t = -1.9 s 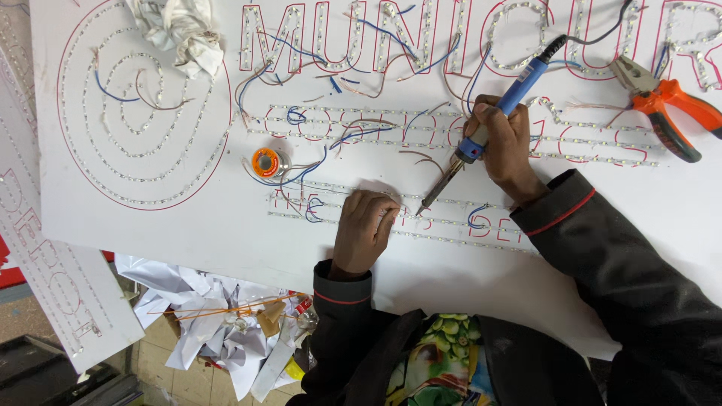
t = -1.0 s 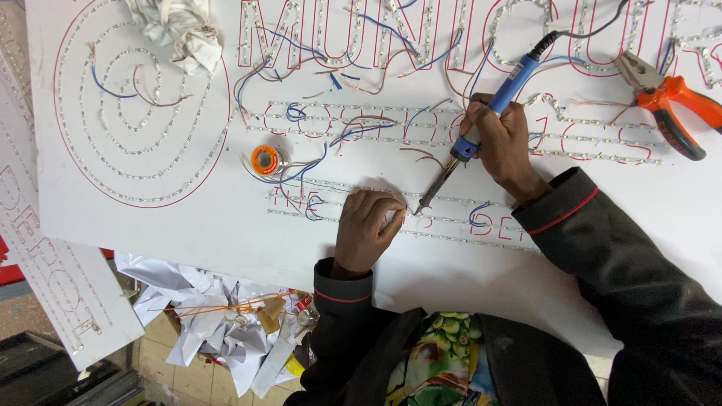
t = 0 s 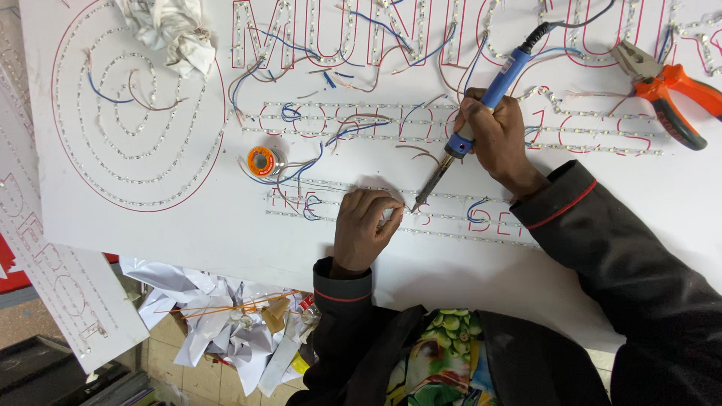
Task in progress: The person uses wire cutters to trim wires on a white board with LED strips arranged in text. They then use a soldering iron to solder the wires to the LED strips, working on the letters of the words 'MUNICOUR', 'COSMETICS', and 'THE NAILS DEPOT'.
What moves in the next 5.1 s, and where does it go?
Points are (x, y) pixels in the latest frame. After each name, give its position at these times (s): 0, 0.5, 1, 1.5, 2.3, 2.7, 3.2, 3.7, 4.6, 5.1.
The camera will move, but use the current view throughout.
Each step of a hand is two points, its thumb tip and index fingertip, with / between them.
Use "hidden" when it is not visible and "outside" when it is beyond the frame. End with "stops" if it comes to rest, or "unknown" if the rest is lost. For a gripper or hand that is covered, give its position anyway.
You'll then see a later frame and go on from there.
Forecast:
blue soldering iron: (477, 118) (481, 118) (477, 121) (477, 121) (477, 121) (481, 117) (476, 120) (479, 117) (482, 118) (522, 83)
left hand: (401, 207)/(400, 205) (398, 206)/(396, 205) (403, 211)/(399, 208) (403, 210)/(399, 208) (402, 210)/(399, 210) (402, 210)/(399, 209) (404, 211)/(401, 211) (402, 211)/(399, 210) (400, 210)/(396, 211) (386, 211)/(387, 211)
right hand: (467, 100)/(460, 128) (472, 98)/(465, 128) (466, 103)/(459, 132) (464, 101)/(457, 132) (464, 101)/(459, 131) (473, 96)/(465, 128) (468, 100)/(459, 131) (468, 97)/(461, 128) (472, 94)/(468, 125) (526, 56)/(527, 62)

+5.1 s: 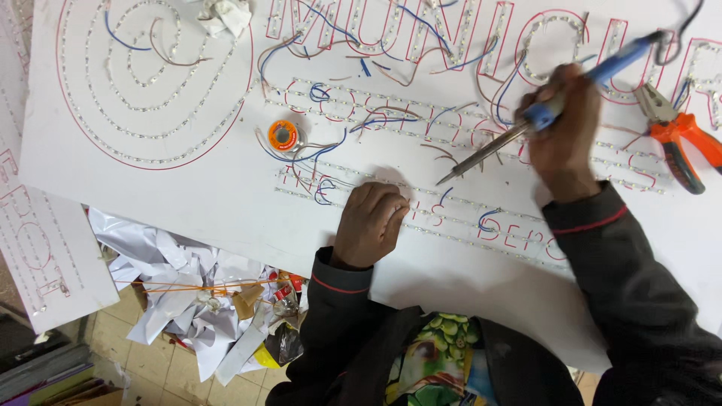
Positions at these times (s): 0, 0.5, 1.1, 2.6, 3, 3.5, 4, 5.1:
blue soldering iron: (553, 106) (587, 75) (523, 148) (526, 146) (523, 146) (521, 146) (526, 145) (539, 138)
left hand: (404, 206)/(404, 207) (391, 205)/(395, 203) (413, 209)/(412, 207) (410, 208)/(411, 207) (414, 208)/(414, 207) (415, 209)/(412, 208) (416, 208)/(414, 208) (382, 179)/(393, 178)
right hand: (561, 82)/(562, 88) (612, 42)/(598, 56) (509, 132)/(504, 151) (517, 126)/(507, 150) (513, 127)/(507, 146) (510, 129)/(505, 148) (517, 125)/(507, 150) (542, 116)/(524, 134)

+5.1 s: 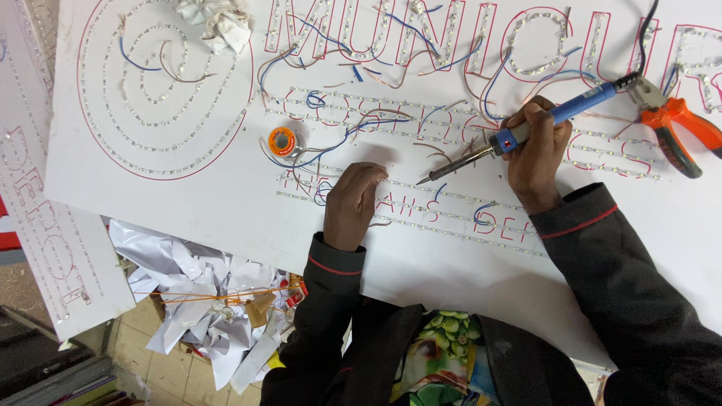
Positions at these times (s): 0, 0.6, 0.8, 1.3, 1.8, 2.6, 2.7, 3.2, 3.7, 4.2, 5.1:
blue soldering iron: (528, 129) (529, 126) (528, 127) (543, 127) (625, 92) (521, 122) (519, 123) stops
short blue wire: (317, 157) (317, 157) (335, 142) (341, 138) (377, 197) (413, 211) (414, 210) (414, 208) (411, 208) (411, 208) (404, 214)
thin silver solder wire: (342, 169) (357, 166) stops
left hand: (376, 175)/(386, 174) (313, 154)/(316, 147) (324, 154)/(322, 148) (300, 140)/(303, 131) (327, 176)/(329, 165) (402, 183)/(406, 170) (402, 181)/(406, 170) (401, 178)/(403, 170) (399, 179)/(400, 171) (399, 177)/(399, 171) (398, 177)/(394, 179)
right hand: (529, 107)/(513, 126) (527, 103)/(513, 123) (525, 106)/(511, 127) (555, 96)/(533, 122) (664, 72)/(627, 89) (526, 99)/(510, 117) (520, 101)/(506, 119) (520, 102)/(505, 121) (521, 103)/(504, 120) stops

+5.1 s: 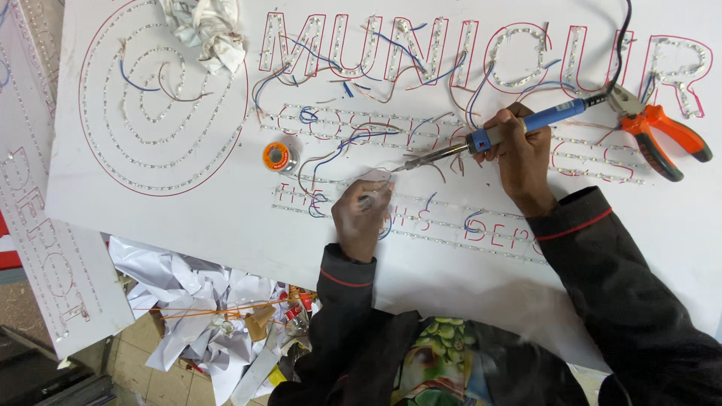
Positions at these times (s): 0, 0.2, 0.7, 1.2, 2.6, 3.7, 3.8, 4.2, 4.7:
blue soldering iron: (501, 134) (504, 131) outside outside hidden hidden hidden hidden hidden
orange-handled pliers: (644, 122) (644, 122) (644, 122) hidden (411, 228) (415, 232) (422, 234) (442, 235) (511, 180)
short blue wire: (390, 221) (389, 220) hidden hidden (376, 232) (387, 237) (390, 238) (399, 244) (375, 229)
left hand: (391, 187)/(386, 189) (388, 185)/(383, 185) (388, 197)/(385, 195) (388, 221)/(386, 216) (385, 227)/(379, 228) (395, 231)/(393, 229) (398, 234)/(396, 230) (424, 238)/(415, 232) (391, 223)/(394, 216)
right hand: (502, 113)/(486, 130) (510, 111)/(491, 128) outside outside (445, 240)/(442, 249) (429, 243)/(423, 240) (431, 244)/(432, 236) (437, 244)/(438, 244) (507, 194)/(524, 174)

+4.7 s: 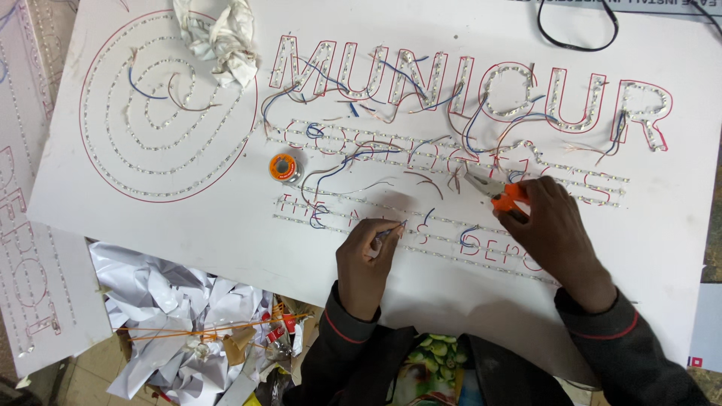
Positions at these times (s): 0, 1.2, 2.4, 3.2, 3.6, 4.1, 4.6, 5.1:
blue soldering iron: hidden outside (525, 190) (503, 197) stops
orange-handled pliers: (508, 197) (518, 168) stops
short blue wire: (381, 237) hidden hidden (402, 231) stops
right hand: (502, 212)/(517, 194) outside (537, 164)/(536, 186) (515, 173)/(502, 192) stops

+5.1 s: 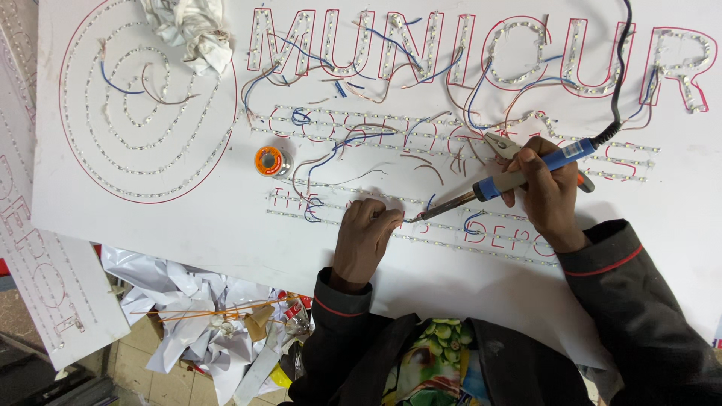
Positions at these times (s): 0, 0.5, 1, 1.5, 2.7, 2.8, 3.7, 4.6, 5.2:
blue soldering iron: (511, 179) (518, 176) (521, 174) (520, 173) (535, 170) (537, 169) (502, 132) (456, 179) (457, 179)
short blue wire: (403, 220) (402, 221) (403, 220) (403, 221) (368, 213) stops
short brown wire: (303, 164) (303, 164) (303, 164) (303, 164) (303, 164) (304, 161) (281, 223) (327, 269) (328, 271)
left hand: (399, 219)/(400, 220) (399, 221)/(401, 222) (396, 219)/(401, 220) (400, 223)/(400, 221) (289, 155)/(289, 146) (305, 165)/(302, 151) (258, 207)/(270, 190) (354, 250)/(358, 248) (356, 250)/(359, 246)
right hand: (526, 152)/(512, 173) (538, 148)/(523, 169) (542, 147)/(527, 168) (542, 146)/(527, 166) (568, 146)/(536, 150) (573, 148)/(534, 150) (518, 104)/(491, 126) (457, 158)/(442, 175) (457, 157)/(441, 173)

